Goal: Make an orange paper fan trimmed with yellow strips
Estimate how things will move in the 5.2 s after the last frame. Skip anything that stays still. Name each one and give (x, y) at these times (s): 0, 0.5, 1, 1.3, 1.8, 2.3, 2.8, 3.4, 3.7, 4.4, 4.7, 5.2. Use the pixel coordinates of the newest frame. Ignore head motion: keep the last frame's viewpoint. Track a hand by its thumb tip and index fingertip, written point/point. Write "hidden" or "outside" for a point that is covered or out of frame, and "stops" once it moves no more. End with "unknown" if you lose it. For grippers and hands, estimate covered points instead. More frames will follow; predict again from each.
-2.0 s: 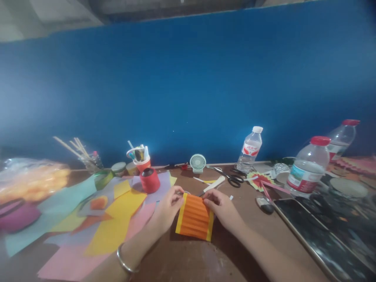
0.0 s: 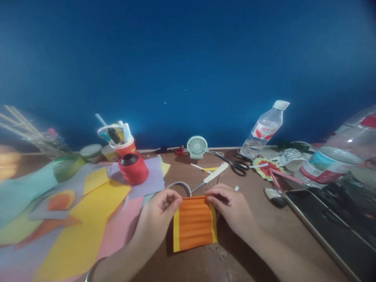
orange pleated paper with yellow trim: (195, 223) (198, 224) (199, 229) (198, 231) (195, 220) (195, 232) (198, 226) (199, 224) (200, 225) (198, 218) (200, 219) (201, 232)
left hand: (179, 199)/(179, 202) (180, 202)/(181, 203) (183, 210)/(185, 209) (189, 213)/(191, 210) (180, 200)/(186, 197) (189, 213)/(191, 216) (180, 200)/(186, 196) (174, 202)/(183, 208) (182, 206)/(185, 204) (183, 205)/(184, 204) (184, 207)/(184, 205) (188, 211)/(188, 214)
right hand: (209, 197)/(205, 198) (210, 197)/(208, 200) (204, 204)/(202, 207) (203, 208)/(201, 211) (208, 196)/(204, 197) (204, 205)/(201, 206) (210, 196)/(205, 193) (216, 201)/(206, 202) (212, 199)/(205, 199) (207, 201)/(206, 202) (208, 200)/(208, 202) (201, 211)/(201, 216)

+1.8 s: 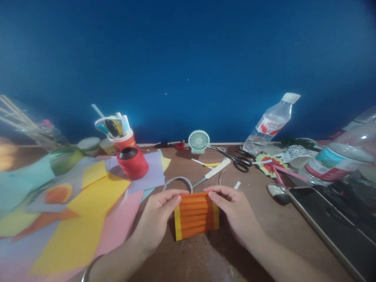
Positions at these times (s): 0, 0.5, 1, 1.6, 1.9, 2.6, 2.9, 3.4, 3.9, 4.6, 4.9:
orange pleated paper with yellow trim: (196, 215) (196, 228) (199, 221) (200, 220) (201, 221) (199, 214) (201, 215) (201, 228) (194, 217) (193, 223) (195, 228)
left hand: (181, 196)/(187, 193) (190, 208)/(191, 211) (180, 195)/(186, 191) (174, 197)/(183, 203) (182, 201)/(185, 199) (183, 200)/(184, 199) (184, 203)/(184, 201) (189, 206)/(189, 210) (178, 196)/(179, 202) (182, 199)/(184, 205) (187, 206)/(191, 202)
right hand: (210, 192)/(205, 192) (205, 201)/(202, 202) (211, 192)/(206, 188) (217, 197)/(207, 198) (213, 195)/(207, 195) (209, 197)/(207, 197) (210, 196)/(209, 198) (203, 207)/(202, 212) (210, 194)/(205, 195) (209, 196)/(207, 203) (208, 199)/(206, 206)

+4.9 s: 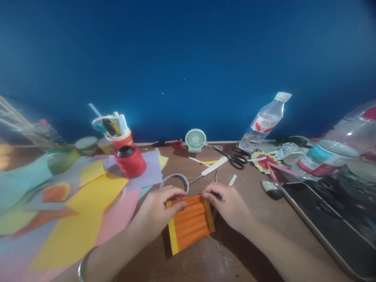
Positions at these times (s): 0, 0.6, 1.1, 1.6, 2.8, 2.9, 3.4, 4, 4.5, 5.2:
orange pleated paper with yellow trim: (191, 222) (190, 236) (190, 241) (191, 251) (195, 226) stops
left hand: (184, 202)/(188, 198) (185, 205)/(191, 205) (188, 209)/(191, 213) (191, 215)/(194, 220) (168, 212)/(178, 216) (166, 213)/(177, 217) (166, 220)/(177, 221) (167, 223)/(174, 223) (178, 219)/(178, 222) (166, 220)/(174, 222)
right hand: (203, 195)/(202, 201) (200, 206)/(204, 205) (200, 209)/(202, 210) (202, 210)/(201, 217) (208, 200)/(205, 207) (208, 201)/(206, 208) (206, 208)/(207, 215) (204, 208)/(203, 211) (206, 208)/(202, 210) (212, 205)/(204, 209)

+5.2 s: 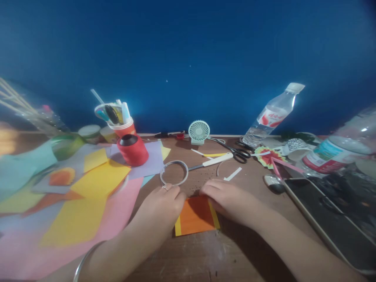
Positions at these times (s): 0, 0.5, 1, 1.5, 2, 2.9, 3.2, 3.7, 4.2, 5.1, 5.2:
orange pleated paper with yellow trim: (196, 215) (197, 215) (196, 215) (197, 215) (196, 216) (199, 214) (199, 209) (202, 203) (198, 209) stops
left hand: (167, 207)/(175, 210) (173, 208)/(180, 210) (171, 209)/(178, 212) (167, 209)/(177, 209) (179, 205)/(180, 209) (189, 203)/(191, 208) (187, 199)/(191, 204) (184, 196)/(187, 197) (181, 198)/(183, 204) (178, 205)/(179, 211) (179, 205)/(179, 211)
right hand: (213, 196)/(205, 199) (206, 199)/(204, 203) (206, 202)/(207, 204) (206, 203)/(206, 204) (207, 202)/(207, 204) (200, 200)/(203, 204) (203, 194)/(202, 194) (209, 185)/(209, 190) (206, 193)/(205, 197) (207, 200)/(210, 201) (208, 201)/(210, 201)

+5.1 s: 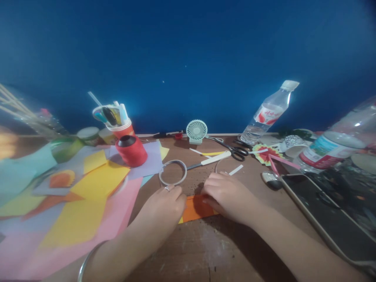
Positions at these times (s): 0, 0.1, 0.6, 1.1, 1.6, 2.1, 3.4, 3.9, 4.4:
orange pleated paper with yellow trim: (197, 208) (197, 208) (196, 210) (195, 203) (196, 195) (194, 197) (196, 205) (193, 199) (195, 191)
left hand: (177, 204)/(178, 209) (178, 204)/(178, 209) (182, 204)/(184, 204) (186, 200)/(189, 193) (184, 194)/(186, 190) (182, 192)/(181, 195) (185, 203)/(185, 205) (183, 194)/(185, 198) (178, 184)/(181, 184)
right hand: (206, 198)/(209, 200) (206, 199)/(208, 199) (209, 199)/(207, 201) (207, 192)/(208, 194) (208, 188)/(210, 191) (206, 189)/(205, 191) (207, 198)/(208, 198) (207, 190)/(206, 195) (206, 183)/(205, 180)

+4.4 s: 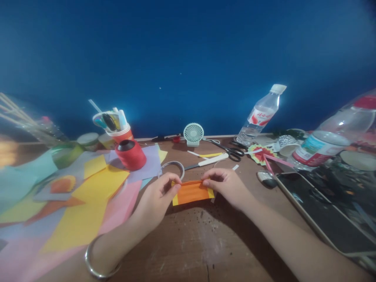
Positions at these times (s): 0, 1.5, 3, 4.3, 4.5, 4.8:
left hand: (176, 186)/(179, 185) (180, 190)/(179, 189) (177, 188)/(182, 187) (186, 198)/(181, 185) (184, 194)/(180, 185) (183, 193)/(178, 186)
right hand: (203, 184)/(202, 181) (204, 184)/(201, 182) (205, 181)/(205, 182) stops

